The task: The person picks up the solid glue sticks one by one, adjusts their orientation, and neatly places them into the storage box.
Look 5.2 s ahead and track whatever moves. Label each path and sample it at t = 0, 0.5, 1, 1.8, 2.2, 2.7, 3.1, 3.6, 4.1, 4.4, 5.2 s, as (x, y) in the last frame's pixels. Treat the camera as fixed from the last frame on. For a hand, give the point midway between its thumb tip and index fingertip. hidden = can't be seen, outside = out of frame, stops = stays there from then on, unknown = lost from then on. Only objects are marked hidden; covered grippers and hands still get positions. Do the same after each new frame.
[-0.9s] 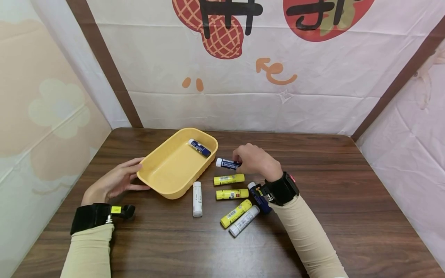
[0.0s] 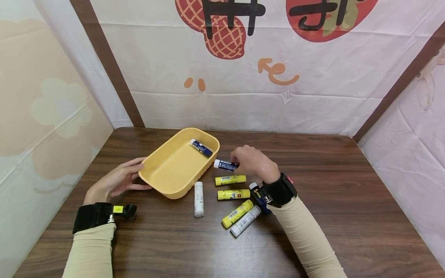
dark blue glue stick with white end: (227, 165) (224, 166) (222, 167) (215, 168) (213, 168) (211, 167) (210, 166) (207, 164) (206, 161) (207, 160) (206, 155)
right hand: (225, 170) (223, 171) (221, 171) (213, 172) (211, 173) (210, 172) (208, 171) (207, 169) (206, 167) (206, 166) (205, 162)

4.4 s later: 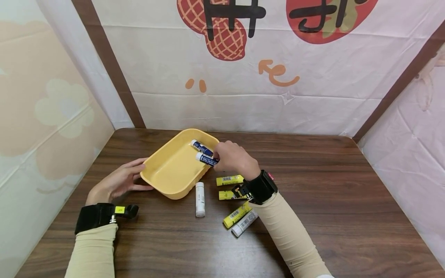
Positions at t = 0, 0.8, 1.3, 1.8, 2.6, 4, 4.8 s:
dark blue glue stick with white end: (209, 161) (208, 156) (203, 155) (200, 155) (200, 153) stops
right hand: (207, 166) (206, 162) (204, 160) (202, 157) (199, 154) (194, 153) (193, 152)

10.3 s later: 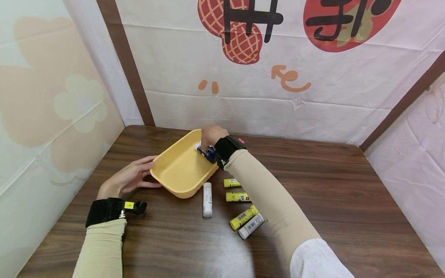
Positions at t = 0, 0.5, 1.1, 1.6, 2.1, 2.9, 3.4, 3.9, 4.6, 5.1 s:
right hand: (198, 147) (199, 143) (220, 144) (234, 155) (249, 171) (261, 191) (259, 194) (258, 191) (255, 188) (256, 187)

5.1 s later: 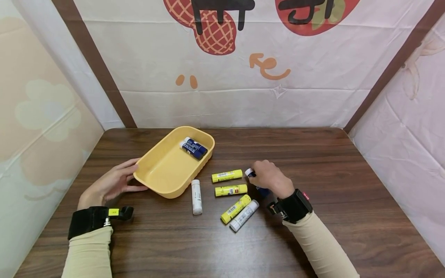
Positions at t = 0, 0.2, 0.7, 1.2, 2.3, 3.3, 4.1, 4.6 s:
dark blue glue stick with white end: (258, 185) (257, 184) (256, 183) (254, 183) (248, 181) (244, 179) (251, 178) (252, 178)
right hand: (243, 180) (242, 180) (242, 180) (240, 180) (233, 178) (229, 175) (235, 172) (235, 172)

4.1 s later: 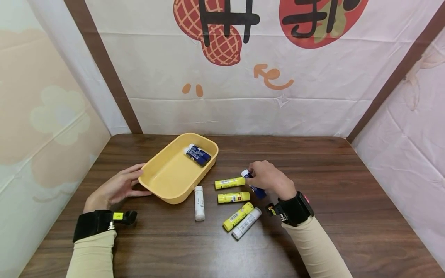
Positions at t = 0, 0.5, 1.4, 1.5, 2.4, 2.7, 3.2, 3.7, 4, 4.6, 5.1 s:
dark blue glue stick with white end: (254, 185) (254, 185) (252, 186) (251, 187) (244, 183) (239, 181) (234, 180) (227, 179) (223, 177) (218, 174) (214, 172)
right hand: (238, 178) (238, 178) (236, 179) (235, 179) (226, 177) (223, 175) (218, 176) (212, 175) (209, 173) (205, 171) (198, 168)

